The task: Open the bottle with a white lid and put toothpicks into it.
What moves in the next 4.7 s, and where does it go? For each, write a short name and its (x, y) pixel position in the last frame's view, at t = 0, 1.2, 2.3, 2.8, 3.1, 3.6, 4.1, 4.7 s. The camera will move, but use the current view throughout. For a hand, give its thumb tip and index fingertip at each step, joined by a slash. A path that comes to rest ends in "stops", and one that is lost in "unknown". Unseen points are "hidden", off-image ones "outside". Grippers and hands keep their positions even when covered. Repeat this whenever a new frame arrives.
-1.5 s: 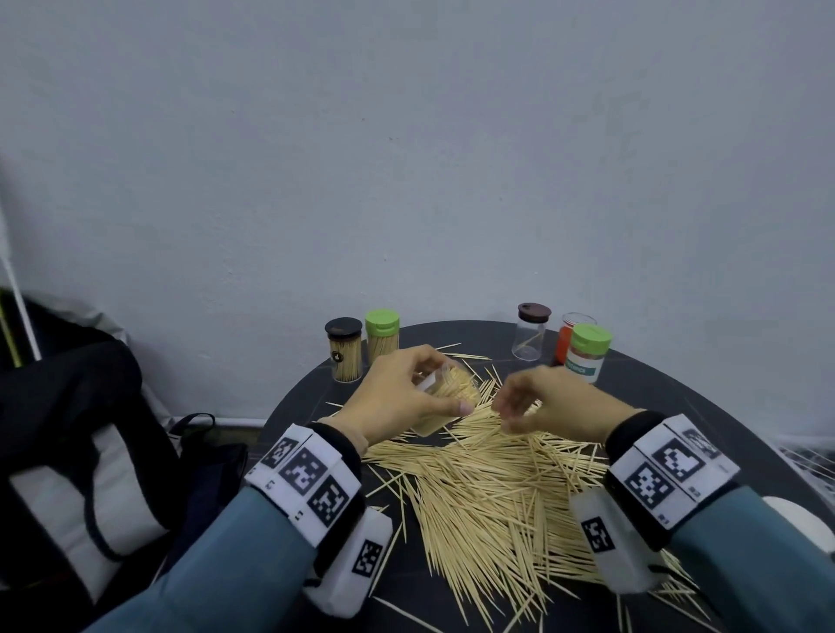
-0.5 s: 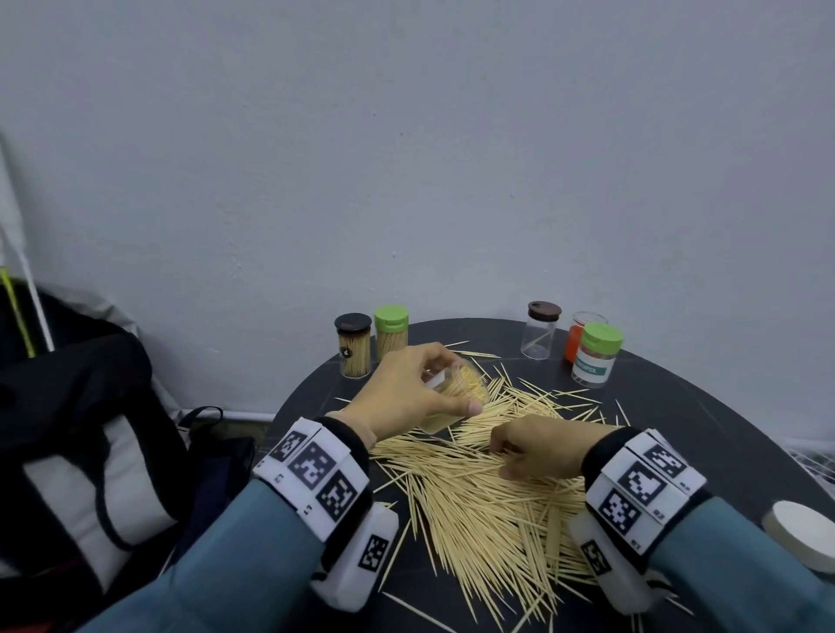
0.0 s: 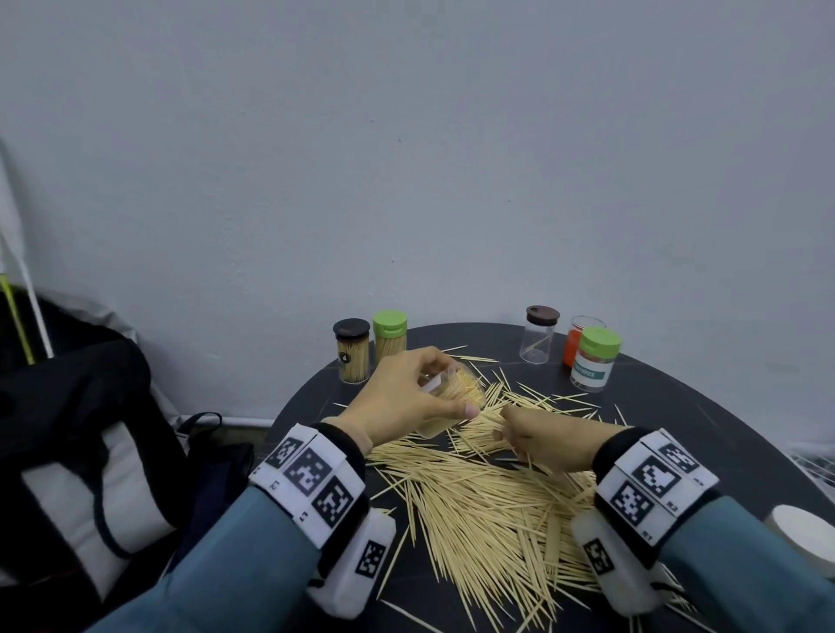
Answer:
clear open toothpick bottle with label: (450, 397) (486, 428) (470, 417) (471, 417) (467, 404) (457, 404) (447, 384) (449, 388)
bunch of toothpicks: (502, 424) (531, 354) (494, 371) (494, 376) (483, 366) (470, 378) (463, 366) hidden
left hand: (481, 404)/(464, 362) (517, 421)/(507, 387) (506, 399)/(484, 369) (504, 396)/(489, 373) (498, 380)/(482, 357) (497, 406)/(482, 362) (481, 392)/(462, 350) (483, 403)/(466, 359)
right hand: (506, 429)/(510, 437) (534, 322)/(528, 319) (491, 345)/(462, 346) (503, 350)/(468, 341) (495, 350)/(463, 337) (474, 363)/(452, 351) (480, 377)/(478, 372) (475, 388)/(471, 384)

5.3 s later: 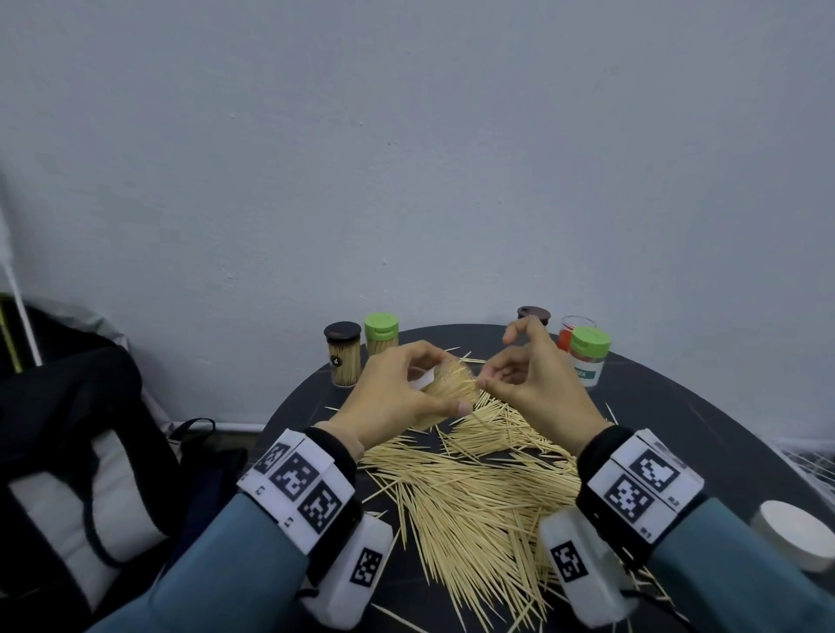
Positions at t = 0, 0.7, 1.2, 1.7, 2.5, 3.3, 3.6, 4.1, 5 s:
clear open toothpick bottle with label: (444, 390) (444, 390) (442, 388) (434, 377) (437, 372) (443, 376) (450, 382) (461, 397) (470, 387)
bunch of toothpicks: hidden hidden hidden hidden (488, 428) (507, 422) (518, 421) (529, 355) (504, 340)
left hand: (475, 404)/(458, 360) (472, 400)/(457, 358) (471, 398)/(455, 357) (461, 379)/(445, 342) (465, 374)/(447, 336) (473, 383)/(455, 344) (477, 388)/(459, 349) (494, 400)/(467, 367) (507, 387)/(485, 355)
right hand: (473, 378)/(500, 345) (471, 374)/(480, 361) (474, 369)/(476, 369) (514, 445)/(517, 379) (511, 445)/(519, 423) (531, 426)/(529, 441) (528, 429)/(520, 439) (515, 347)/(514, 349) (489, 339)/(458, 336)

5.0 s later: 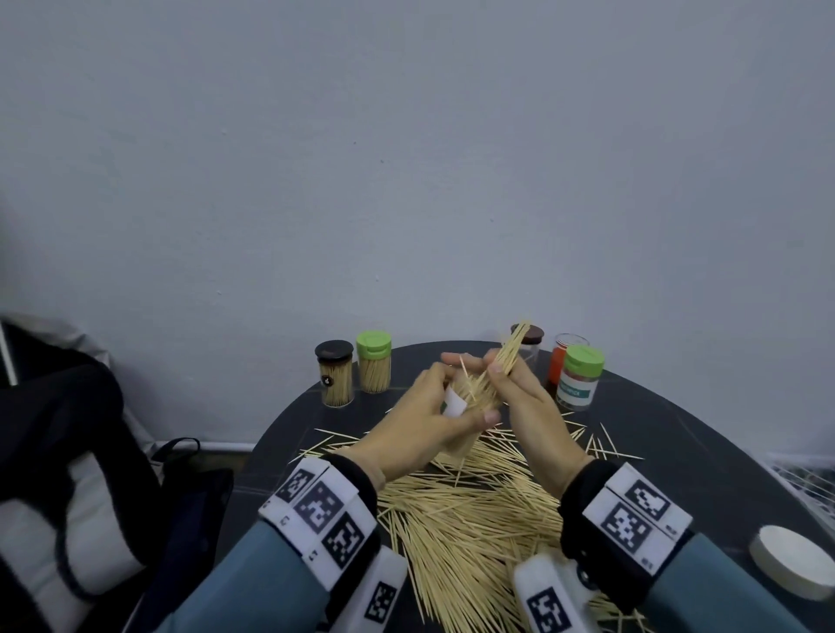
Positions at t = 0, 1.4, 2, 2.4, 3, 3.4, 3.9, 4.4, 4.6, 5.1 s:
clear open toothpick bottle with label: (466, 411) (459, 414) (440, 398) (435, 401) (414, 387) (410, 387) (416, 389) (418, 389) stops
bunch of toothpicks: (500, 362) (470, 395) (448, 380) hidden hidden hidden hidden hidden hidden hidden
bunch of toothpicks: hidden hidden hidden hidden (455, 443) (455, 440) (454, 437) (454, 434) (459, 428) (500, 401)
left hand: (504, 412)/(481, 377) (492, 431)/(473, 386) (471, 401)/(449, 366) (469, 403)/(446, 371) (443, 393)/(420, 356) (436, 399)/(416, 361) (440, 403)/(420, 365) (444, 403)/(422, 364) (444, 401)/(422, 362) (448, 398)/(427, 367)
right hand: (485, 361)/(453, 358) (478, 366)/(455, 352) (474, 370)/(444, 374) (457, 384)/(433, 362) (464, 459)/(458, 407) (444, 472)/(440, 419) (450, 459)/(455, 435) (450, 441)/(449, 428) (455, 438)/(454, 435) (486, 378)/(481, 388)

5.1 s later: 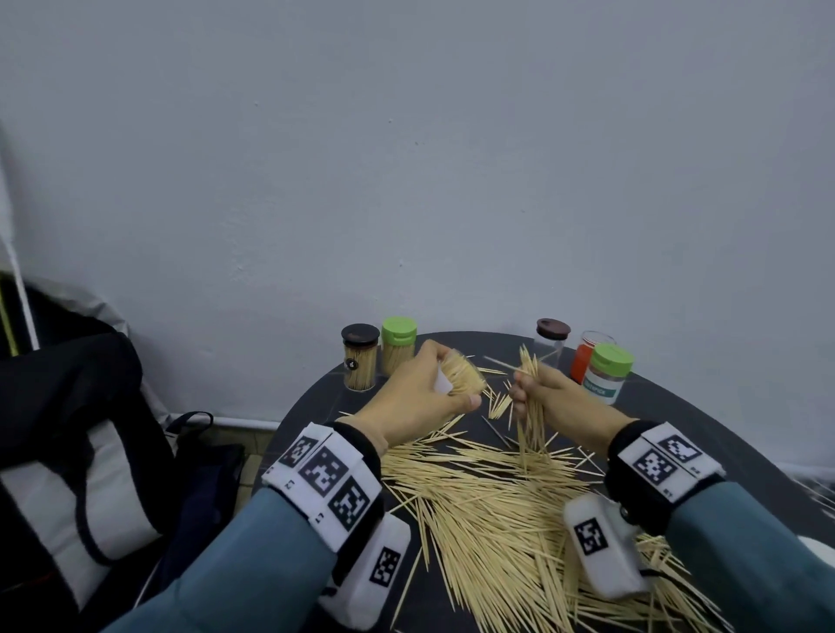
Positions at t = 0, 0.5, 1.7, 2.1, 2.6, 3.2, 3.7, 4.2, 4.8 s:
clear open toothpick bottle with label: (455, 381) (491, 410) (494, 410) (504, 415) (498, 406) (474, 387) (480, 400) (472, 394) (487, 409)
bunch of toothpicks: (531, 395) (565, 361) (521, 379) (529, 389) (512, 383) hidden hidden hidden hidden
left hand: (483, 390)/(460, 357) (509, 425)/(499, 385) (525, 421)/(515, 374) (533, 424)/(522, 383) (524, 410)/(511, 378) (497, 418)/(490, 362) (499, 436)/(502, 376) (493, 426)/(491, 367) (509, 445)/(509, 386)
right hand: (516, 371)/(513, 381) (566, 326)/(561, 318) (517, 361)/(495, 359) (541, 355)/(510, 352) (525, 364)/(487, 354) (502, 390)/(498, 383) (496, 394)/(499, 393) (496, 400)/(496, 392) (506, 398)/(509, 399)

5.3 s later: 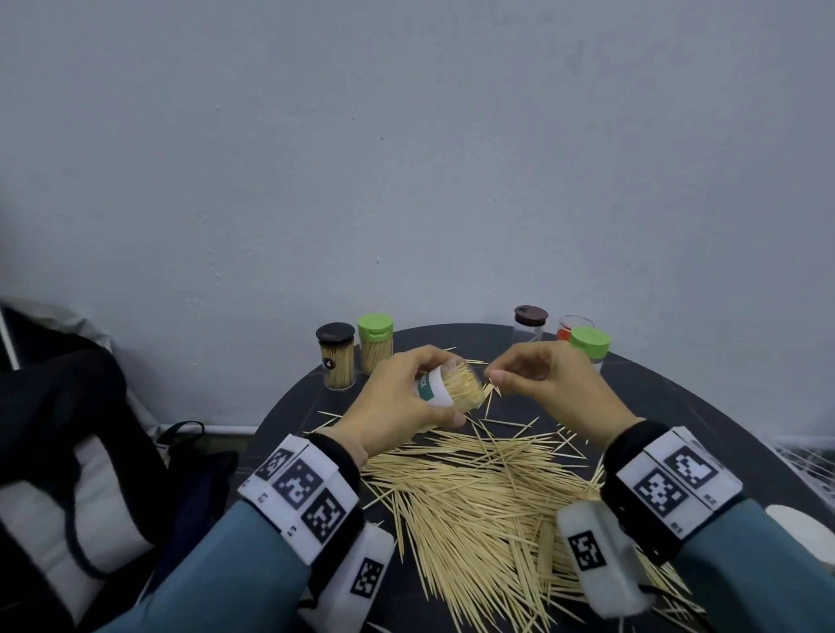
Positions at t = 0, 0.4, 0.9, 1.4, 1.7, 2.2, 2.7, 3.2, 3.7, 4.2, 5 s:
clear open toothpick bottle with label: (447, 389) (449, 390) (452, 392) (451, 392) (448, 391) (455, 402) (472, 412) (467, 402) (465, 397) (468, 403) (453, 390)
bunch of toothpicks: hidden hidden hidden (517, 450) (521, 429) (527, 362) (516, 344) (492, 347) (495, 352) (493, 377) hidden
left hand: (468, 419)/(463, 360) (467, 421)/(463, 361) (469, 422)/(464, 361) (467, 424)/(463, 362) (466, 422)/(462, 363) (485, 416)/(467, 387) (496, 437)/(482, 397) (493, 421)/(492, 382) (491, 414)/(485, 372) (495, 426)/(489, 381) (479, 407)/(469, 369)
right hand: (486, 377)/(483, 374) (514, 479)/(498, 421) (507, 470)/(501, 440) (509, 448)/(504, 454) (516, 428)/(509, 446) (519, 335)/(513, 331) (508, 320)/(510, 312) (483, 333)/(464, 338) (484, 346)/(459, 347) (508, 323)/(484, 345) (463, 354)/(452, 324)

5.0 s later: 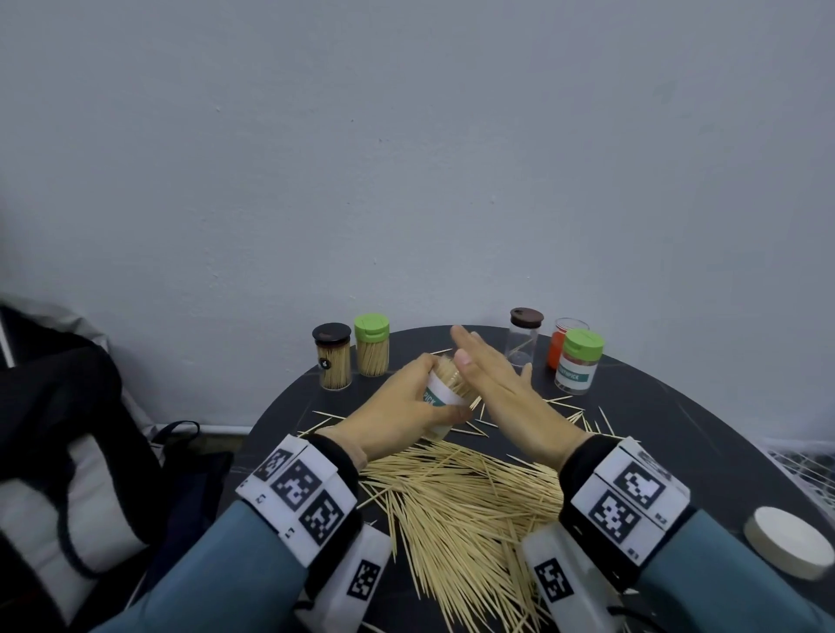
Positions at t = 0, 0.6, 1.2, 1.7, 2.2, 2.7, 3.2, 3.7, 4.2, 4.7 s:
clear open toothpick bottle with label: (447, 390) (456, 389) (469, 400) (464, 399) (462, 399) (457, 403) (470, 424) (468, 409) (467, 412) (461, 404)
bunch of toothpicks: hidden hidden hidden (526, 469) (532, 453) (534, 385) (525, 332) (500, 357) (490, 382) (481, 373)
left hand: (472, 407)/(464, 370) (479, 414)/(468, 372) (490, 426)/(479, 386) (486, 424)/(471, 382) (482, 424)/(468, 378) (471, 432)/(464, 387) (480, 454)/(479, 403) (496, 433)/(483, 366) (494, 438)/(480, 384) (489, 422)/(472, 376)
right hand: (457, 354)/(447, 325) (526, 439)/(523, 409) (523, 511)/(523, 473) (523, 468)/(525, 476) (535, 455)/(528, 471) (516, 371)/(515, 377) (512, 321)/(509, 318) (489, 346)/(476, 342) (503, 330)/(472, 329) (503, 340)/(461, 340)

